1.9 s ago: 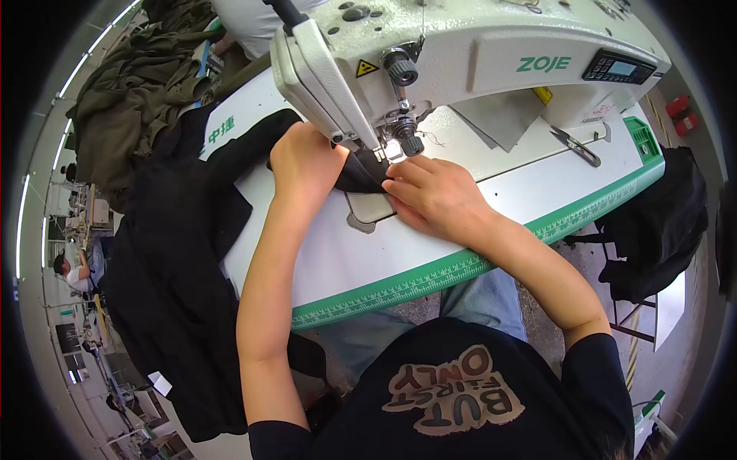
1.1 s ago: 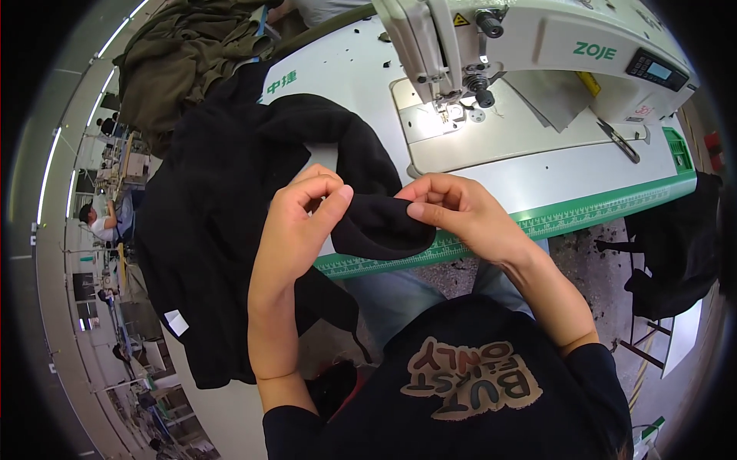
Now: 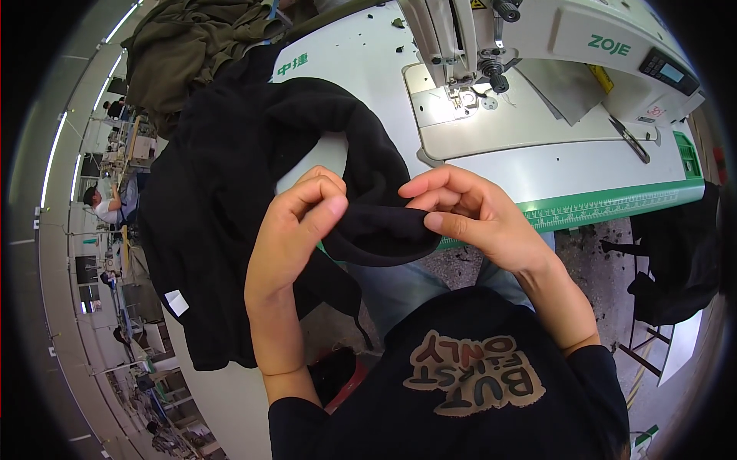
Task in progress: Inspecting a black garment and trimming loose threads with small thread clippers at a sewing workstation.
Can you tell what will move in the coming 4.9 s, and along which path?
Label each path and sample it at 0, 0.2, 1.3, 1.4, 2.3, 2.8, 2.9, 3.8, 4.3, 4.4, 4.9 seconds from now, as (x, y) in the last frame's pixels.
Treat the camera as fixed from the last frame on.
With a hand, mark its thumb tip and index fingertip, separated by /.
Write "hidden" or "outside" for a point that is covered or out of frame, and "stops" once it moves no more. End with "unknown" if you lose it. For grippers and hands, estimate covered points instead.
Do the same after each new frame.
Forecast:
black garment: (225, 186) (228, 184) (235, 181) (235, 181) (237, 179) (238, 179) (239, 178) (240, 177) (241, 183) (240, 185) (237, 190)
left hand: (345, 213)/(339, 216) (362, 220)/(345, 217) (372, 231)/(336, 225) (385, 234)/(359, 224) (367, 242)/(368, 238) (374, 211)/(384, 209) (363, 202)/(384, 209) (389, 230)/(390, 231) (389, 249)/(373, 260) (383, 253)/(369, 262) (378, 258)/(364, 269)
right hand: (429, 226)/(407, 193) (432, 224)/(423, 194) (446, 228)/(461, 216) (437, 231)/(444, 218) (458, 226)/(467, 222) (451, 219)/(449, 209) (449, 218)/(443, 220) (463, 213)/(470, 204) (469, 224)/(483, 213) (472, 223)/(487, 212) (499, 221)/(504, 214)

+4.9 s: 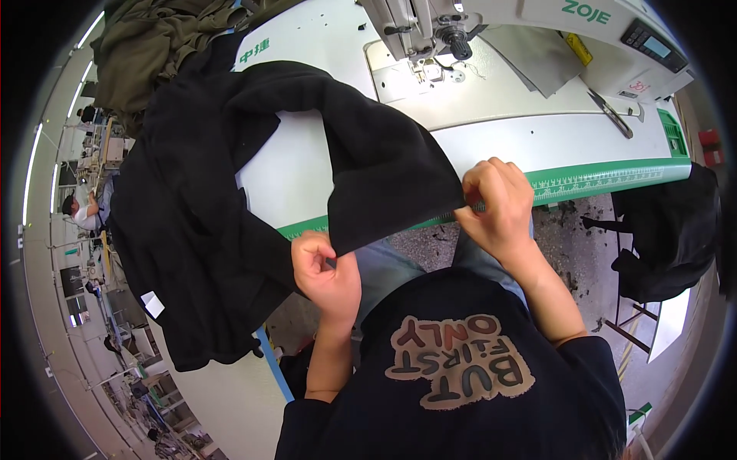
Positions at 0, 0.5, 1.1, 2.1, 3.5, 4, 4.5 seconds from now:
left hand: (344, 241)/(329, 254) (332, 237)/(323, 252) (320, 239)/(308, 253) (347, 221)/(340, 238) (360, 219)/(347, 228) (363, 217)/(348, 217) (370, 186)/(362, 178)
right hand: (472, 197)/(476, 189) (474, 187)/(481, 179) (490, 182)/(497, 177) (451, 181)/(461, 179) (454, 189)/(468, 182) (439, 198)/(460, 186) (432, 192)/(432, 173)

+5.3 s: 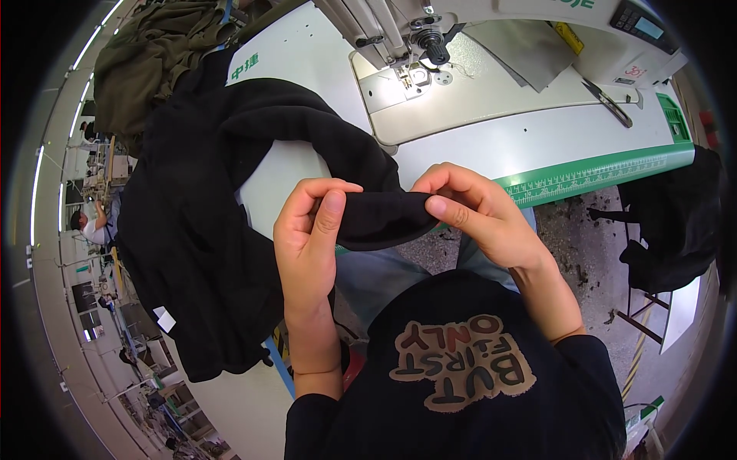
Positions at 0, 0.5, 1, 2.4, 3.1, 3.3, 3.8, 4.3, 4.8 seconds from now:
small thread clippers: (609, 103) (609, 103) (609, 103) (609, 103) (609, 103) (609, 103) (609, 103) (598, 112) (449, 193)
left hand: (337, 193)/(350, 189) (328, 201)/(338, 191) (331, 217)/(323, 197) (353, 212)/(344, 196) (332, 204)/(316, 203) (345, 206)/(325, 195) (336, 187)/(337, 174) (337, 185)/(345, 181) (391, 198)/(406, 198)
right hand: (429, 205)/(412, 199) (435, 211)/(413, 190) (454, 195)/(436, 163) (442, 183)/(444, 181) (445, 220)/(450, 207) (442, 209)/(453, 202) (585, 107)/(588, 92) (596, 107)/(597, 101) (433, 192)/(437, 175)

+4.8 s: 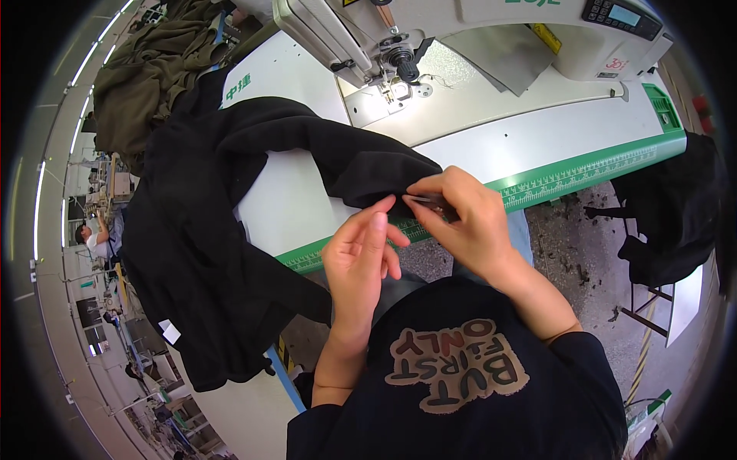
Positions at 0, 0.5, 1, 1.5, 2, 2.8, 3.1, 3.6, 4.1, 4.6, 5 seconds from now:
small thread clippers: (430, 204) (435, 212) (438, 207) (448, 212) (458, 199) (461, 193) (438, 209) (437, 207) (435, 203) (434, 199) (460, 214)
left hand: (375, 211)/(391, 210) (395, 212)/(400, 215) (399, 215)/(402, 217) (405, 217)/(404, 221) (408, 214)/(403, 214) stops
right hand: (416, 203)/(418, 187) (429, 220)/(432, 217) (431, 212)/(432, 216) (430, 219)/(431, 195) (426, 208)/(433, 200) (458, 198)/(454, 180) (430, 228)/(435, 199) (425, 223)/(433, 197) (425, 219)/(431, 195) (421, 212)/(426, 190) (422, 213)/(426, 199)

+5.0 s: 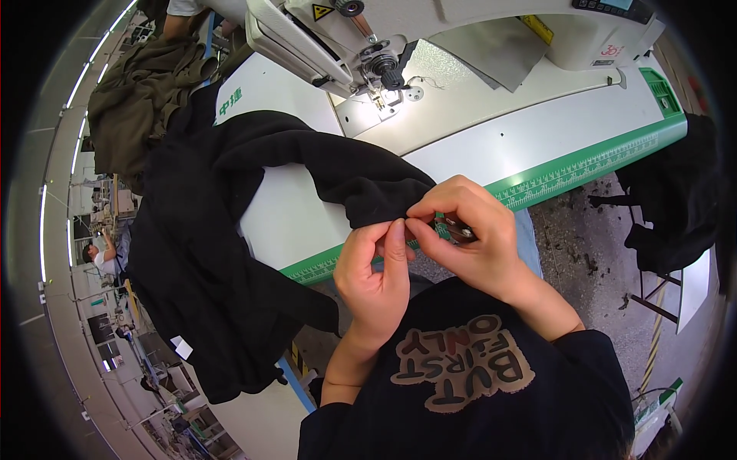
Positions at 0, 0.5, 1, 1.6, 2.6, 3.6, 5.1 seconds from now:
small thread clippers: (454, 227) (449, 199) (472, 177) (446, 234) (426, 219) (459, 246) (461, 186)
left hand: (401, 226)/(397, 224) (408, 228)/(406, 222) (395, 223)/(400, 219) (387, 227)/(407, 224) (376, 219)/(401, 219) (356, 237)/(360, 236) (327, 210)/(349, 205)
right hand: (419, 223)/(421, 210) (427, 218)/(436, 213) (438, 207)/(445, 209) (436, 236)/(431, 260) (419, 231)/(430, 203) (443, 220)/(447, 210) (430, 198)/(419, 202)

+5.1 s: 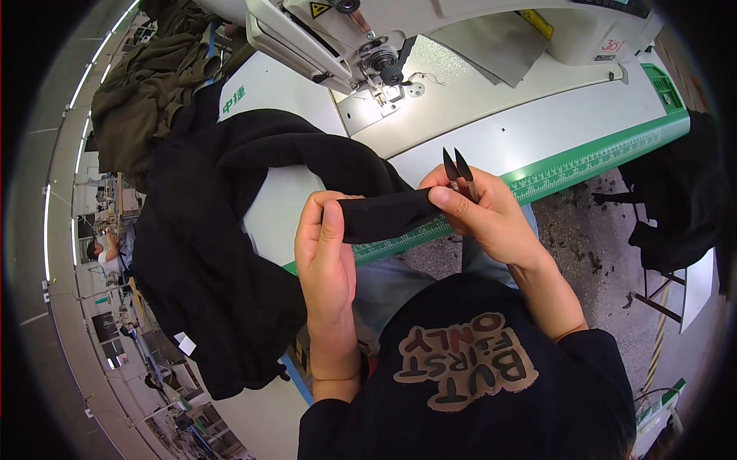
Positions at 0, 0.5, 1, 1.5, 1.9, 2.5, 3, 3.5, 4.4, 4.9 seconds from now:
small thread clippers: (462, 181) (462, 178) (465, 227) (433, 228) (487, 184) (462, 186) (475, 212) (449, 250) (435, 213) (456, 197)
left hand: (328, 206)/(349, 200) (349, 218)/(359, 211) (388, 220)/(385, 213) (400, 224)/(399, 216) (372, 214)/(380, 210) (350, 218)/(355, 211) (382, 224)/(380, 218) (397, 217)/(392, 214) (395, 214)/(397, 216) (393, 208)/(396, 215)
right hand: (430, 192)/(420, 197) (431, 190)/(416, 196) (425, 217)/(427, 207) (423, 219)/(435, 212) (442, 200)/(456, 200) (430, 205)/(423, 199) (424, 214)/(429, 195) (424, 256)/(427, 240) (445, 231)/(444, 199) (450, 207)/(444, 191)

